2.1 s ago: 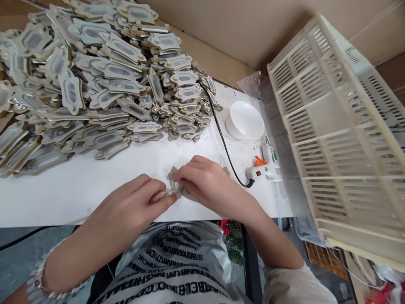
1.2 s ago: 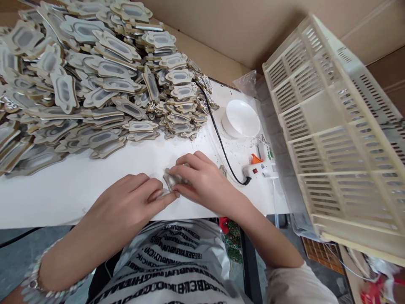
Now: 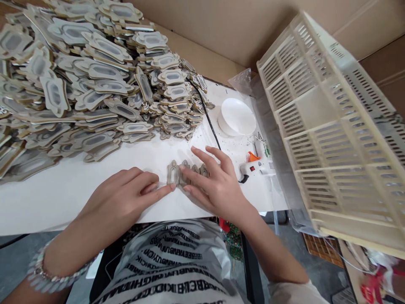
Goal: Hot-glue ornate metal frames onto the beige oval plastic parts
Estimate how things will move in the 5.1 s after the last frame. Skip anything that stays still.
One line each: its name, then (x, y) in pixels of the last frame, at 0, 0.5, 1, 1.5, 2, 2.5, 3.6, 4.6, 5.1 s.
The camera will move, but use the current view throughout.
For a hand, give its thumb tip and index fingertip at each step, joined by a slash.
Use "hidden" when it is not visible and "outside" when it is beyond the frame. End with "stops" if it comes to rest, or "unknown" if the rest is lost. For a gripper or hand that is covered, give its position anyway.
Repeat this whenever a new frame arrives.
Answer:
left hand: (150, 188)/(171, 187) (151, 188)/(172, 187) (152, 188)/(171, 187) (150, 188)/(170, 188) (147, 187)/(169, 174) (153, 185)/(150, 174) (156, 185)/(152, 176) (154, 184)/(152, 175) (157, 187)/(152, 180)
right hand: (184, 186)/(180, 171) (180, 186)/(177, 172) (176, 185)/(172, 171) (178, 189)/(168, 180) (183, 180)/(178, 170) (155, 183)/(156, 180) (190, 167)/(186, 173) (182, 175)/(186, 166) (162, 180)/(162, 184)

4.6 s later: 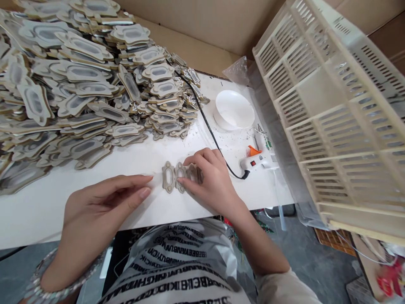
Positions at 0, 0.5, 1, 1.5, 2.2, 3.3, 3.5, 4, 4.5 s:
left hand: (147, 188)/(145, 179) (150, 192)/(144, 185) (149, 191)/(141, 186) (150, 191)/(140, 188) (154, 194)/(140, 185) (153, 191)/(144, 183) stops
right hand: (179, 176)/(182, 167) (153, 184)/(154, 189) (162, 185)/(163, 189) (162, 186)/(164, 189) (161, 185)/(162, 192) (196, 173)/(196, 180) (194, 174)/(195, 178) (190, 173)/(194, 170) (192, 173)/(198, 168)

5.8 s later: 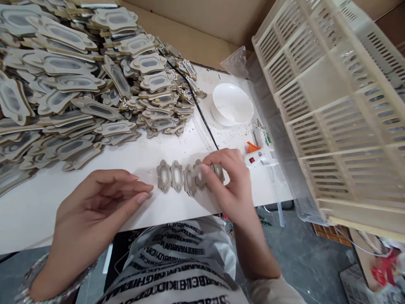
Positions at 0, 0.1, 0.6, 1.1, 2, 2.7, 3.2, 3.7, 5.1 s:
left hand: (145, 193)/(135, 182) (145, 193)/(134, 182) (146, 191)/(137, 182) (144, 192)/(137, 182) (141, 207)/(133, 198) (137, 198)/(133, 191) (140, 197)/(138, 191) (138, 198)/(137, 192) (142, 201)/(145, 188)
right hand: (200, 167)/(198, 174) (206, 169)/(204, 174) (207, 169)/(204, 174) (200, 170)/(200, 167) (192, 197)/(174, 190) (217, 176)/(213, 176) (214, 175)/(210, 174) (217, 177)/(211, 172) (207, 184)/(205, 171)

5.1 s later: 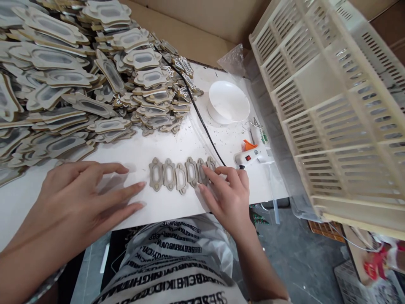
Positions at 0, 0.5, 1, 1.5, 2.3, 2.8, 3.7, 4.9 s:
right hand: (203, 182)/(201, 169) (187, 203)/(178, 196) (170, 254)/(163, 258) (228, 170)/(221, 172) (224, 171)/(217, 170) (225, 175)/(212, 170) (230, 178)/(216, 170) (215, 175)/(215, 165)

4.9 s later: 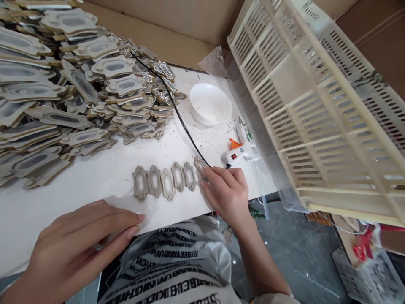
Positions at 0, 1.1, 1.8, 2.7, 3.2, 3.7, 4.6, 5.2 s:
ornate beige oval frame: (140, 183) (140, 183) (140, 183) (140, 183) (140, 183) (140, 183) (205, 140) (203, 137)
white hot glue gun with orange trigger: (242, 149) (242, 149) (242, 149) (272, 147) (273, 156) (269, 143) (244, 104) (239, 107)
left hand: (122, 222)/(140, 223) (180, 202)/(189, 197) (195, 193)/(196, 177) (249, 161)/(251, 154) (240, 189)/(249, 175) (129, 188)/(126, 159) (208, 161)/(206, 116) (213, 134)/(196, 126)
right hand: (203, 179)/(202, 169) (196, 193)/(191, 182) (246, 192)/(247, 182) (251, 200)/(244, 199) (259, 161)/(237, 163) (247, 148)/(241, 135) (213, 124)/(216, 120) (213, 118)/(207, 112)

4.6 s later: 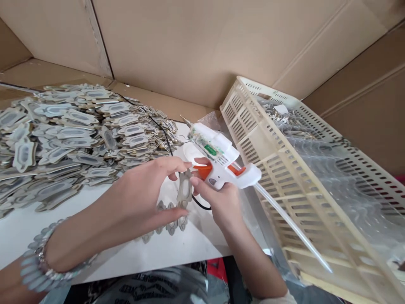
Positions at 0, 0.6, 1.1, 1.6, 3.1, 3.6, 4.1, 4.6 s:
ornate beige oval frame: (184, 188) (184, 185) (154, 167) (151, 167) stops
white hot glue gun with orange trigger: (220, 161) (218, 161) (204, 185) (206, 184) stops
left hand: (184, 206)/(185, 171) (189, 185)/(181, 175) (154, 169)/(154, 155) (150, 167)/(152, 153) (149, 170)/(153, 155) stops
right hand: (189, 178)/(194, 174) (190, 173)/(191, 166) (183, 194)/(195, 196) (183, 194)/(194, 201) (183, 193)/(194, 197) (184, 194)/(192, 192) (185, 194)/(191, 191) (186, 193)/(193, 193)

